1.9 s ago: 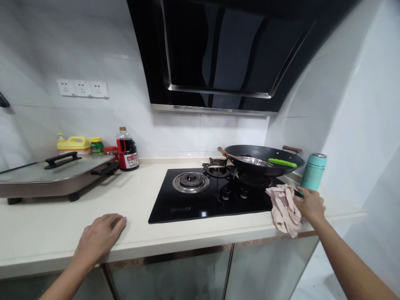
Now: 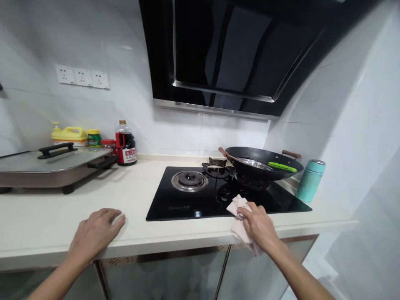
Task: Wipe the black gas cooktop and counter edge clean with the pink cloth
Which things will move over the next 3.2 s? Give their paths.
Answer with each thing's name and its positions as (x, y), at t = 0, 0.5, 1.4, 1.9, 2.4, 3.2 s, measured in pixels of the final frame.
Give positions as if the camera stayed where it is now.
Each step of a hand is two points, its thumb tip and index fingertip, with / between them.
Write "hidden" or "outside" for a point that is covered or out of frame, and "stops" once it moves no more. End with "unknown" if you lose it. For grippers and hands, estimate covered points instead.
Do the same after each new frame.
pink cloth: (242, 220) (226, 196) (269, 216) (256, 212) (147, 225) (218, 221)
right hand: (247, 217)/(238, 212) (231, 185)/(226, 181) (278, 220)/(273, 209) (258, 219)/(257, 214) (145, 254)/(144, 237) (225, 235)/(219, 220)

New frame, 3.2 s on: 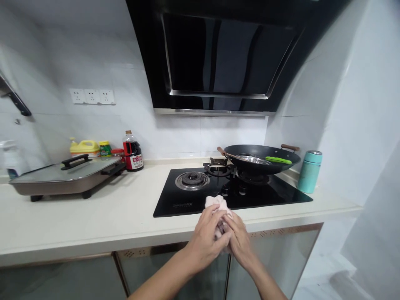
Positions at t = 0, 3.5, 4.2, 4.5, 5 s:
pink cloth: (217, 213) (220, 231) (175, 236) (176, 235) (169, 234)
left hand: (227, 235)/(228, 214) (236, 248)/(232, 225) (182, 243)/(183, 222) (186, 255)/(185, 218) (139, 227)/(143, 222)

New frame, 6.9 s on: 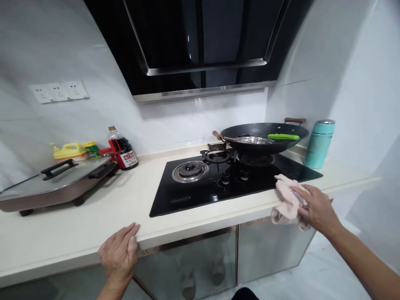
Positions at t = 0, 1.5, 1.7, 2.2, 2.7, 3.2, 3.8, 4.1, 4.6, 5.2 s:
pink cloth: (288, 200) (263, 181) (262, 184) (220, 212) (208, 184) (162, 220) (221, 209) (243, 206) (143, 243) (144, 240)
left hand: (132, 237)/(139, 226) (133, 237)/(139, 226) (132, 236)/(139, 227) (134, 238)/(140, 227) (134, 240)/(140, 229) (132, 240)/(138, 230) (133, 241)/(141, 231) (133, 242)/(138, 231) (128, 244)/(125, 228) (117, 218)/(121, 224)
right hand: (292, 201)/(289, 188) (252, 175)/(250, 173) (250, 183)/(253, 180) (214, 198)/(210, 195) (201, 181)/(203, 178) (153, 222)/(152, 217) unknown

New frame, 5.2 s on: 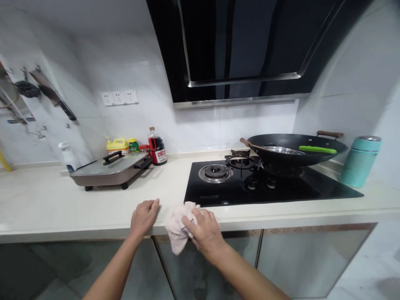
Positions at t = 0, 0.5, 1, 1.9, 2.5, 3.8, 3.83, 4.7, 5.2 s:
pink cloth: (180, 223) (291, 214) (360, 211) (191, 222) (206, 219) (80, 257) (78, 256) (141, 223) (138, 236)
left hand: (159, 201)/(159, 208) (160, 203)/(157, 206) (160, 203)/(158, 206) (164, 206)/(165, 203) (227, 235)/(220, 208) (80, 250)/(77, 237) (79, 247)/(78, 235) (145, 209)/(138, 203) (137, 224)/(132, 220)
right hand: (191, 229)/(182, 218) (301, 214)/(297, 204) (362, 196)/(368, 198) (186, 222)/(189, 213) (243, 200)/(241, 197) (246, 204)/(243, 200) stops

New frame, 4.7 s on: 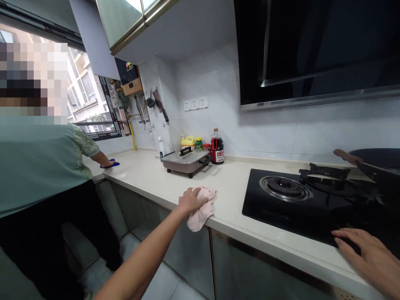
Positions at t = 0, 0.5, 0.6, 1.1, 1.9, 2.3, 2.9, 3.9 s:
pink cloth: (202, 208) (199, 217) (185, 219) (290, 288) hidden hidden hidden outside
left hand: (206, 197)/(201, 190) (200, 207)/(196, 202) (186, 208)/(184, 202) (300, 285)/(291, 249) unknown
right hand: (337, 240)/(331, 235) (340, 240)/(333, 237) (340, 241)/(334, 238) (308, 274)/(293, 241) unknown

